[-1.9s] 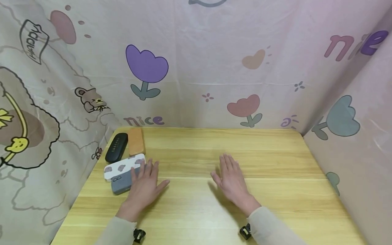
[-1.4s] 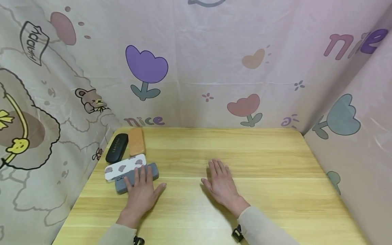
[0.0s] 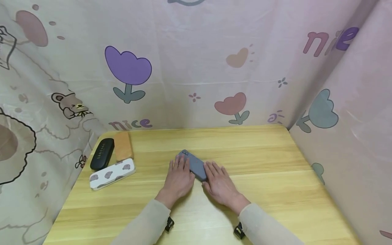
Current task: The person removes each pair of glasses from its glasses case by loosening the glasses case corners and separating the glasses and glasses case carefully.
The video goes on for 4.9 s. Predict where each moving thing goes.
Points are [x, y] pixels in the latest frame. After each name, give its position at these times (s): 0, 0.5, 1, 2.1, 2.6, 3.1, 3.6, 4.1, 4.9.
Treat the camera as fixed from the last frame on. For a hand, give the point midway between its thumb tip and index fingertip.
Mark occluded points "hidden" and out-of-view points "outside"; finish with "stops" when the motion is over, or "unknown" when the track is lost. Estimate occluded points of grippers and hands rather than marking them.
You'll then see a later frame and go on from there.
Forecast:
gray-blue glasses case: [195, 165] [198, 166] [196, 165] [205, 167] stops
left hand: [186, 166] [192, 163] [199, 177] [194, 177] [186, 171] stops
right hand: [200, 174] [201, 180] [197, 156] [218, 173] [211, 170] [210, 169] stops

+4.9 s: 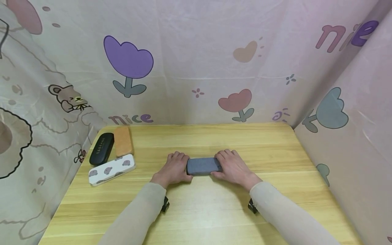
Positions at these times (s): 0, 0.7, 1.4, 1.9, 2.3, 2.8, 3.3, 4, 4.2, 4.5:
right hand: [210, 167] [210, 166] [210, 163] [210, 155] [212, 154] [215, 155] [210, 165] [204, 164] stops

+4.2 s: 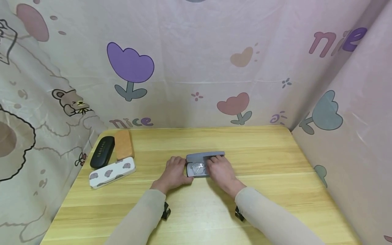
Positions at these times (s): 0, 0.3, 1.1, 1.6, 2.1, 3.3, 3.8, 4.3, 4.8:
thin wire-frame glasses: [206, 168] [206, 168] [206, 167] [207, 166] [223, 162] [266, 153] [265, 149] stops
right hand: [204, 167] [204, 167] [204, 167] [205, 168] [223, 165] [269, 153] [268, 148] [266, 146] [245, 144]

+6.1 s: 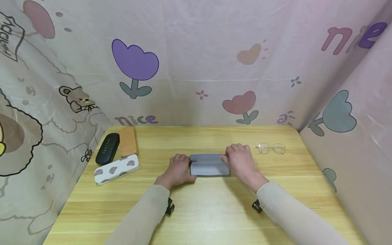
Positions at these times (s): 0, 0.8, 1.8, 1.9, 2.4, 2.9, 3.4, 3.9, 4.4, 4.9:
gray-blue glasses case: [209, 165] [210, 167] [210, 167] [210, 167] [209, 168] [209, 167] [210, 167] [210, 168] [216, 164] [220, 160]
left hand: [189, 170] [189, 170] [190, 171] [190, 171] [190, 170] [191, 168] [198, 175] [200, 176] [205, 173] [210, 170]
right hand: [220, 158] [221, 161] [221, 166] [221, 166] [220, 177] [216, 175] [215, 175] [211, 178] [214, 175] [217, 171]

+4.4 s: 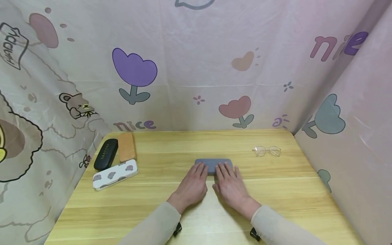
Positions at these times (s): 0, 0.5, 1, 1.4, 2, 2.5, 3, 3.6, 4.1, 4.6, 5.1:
gray-blue glasses case: [213, 167] [217, 163] [222, 157] [227, 151] [227, 143] stops
white patterned glasses case: [115, 174] [115, 174] [115, 174] [115, 174] [115, 174] [115, 174] [115, 174] [117, 174] [137, 171] [167, 167] [184, 166]
left hand: [203, 176] [208, 173] [210, 169] [207, 169] [203, 169] [185, 165] [141, 166] [132, 175] [150, 176] [178, 175] [190, 174]
right hand: [212, 177] [215, 173] [220, 166] [224, 158] [226, 149] [225, 149] [225, 148] [225, 149] [221, 151] [210, 159] [195, 171]

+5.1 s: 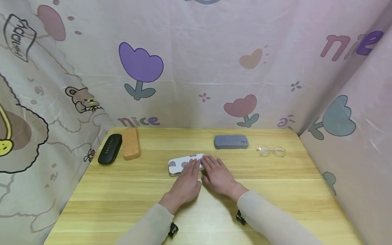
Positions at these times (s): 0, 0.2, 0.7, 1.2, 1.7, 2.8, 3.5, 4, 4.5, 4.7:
white patterned glasses case: [187, 164] [187, 164] [193, 169] [197, 173] stops
left hand: [194, 172] [183, 172] [180, 177] [187, 172] [190, 178] [179, 180] [174, 175] stops
right hand: [199, 169] [198, 170] [203, 177] [199, 193] [202, 174] [210, 169] [207, 181] [199, 176] stops

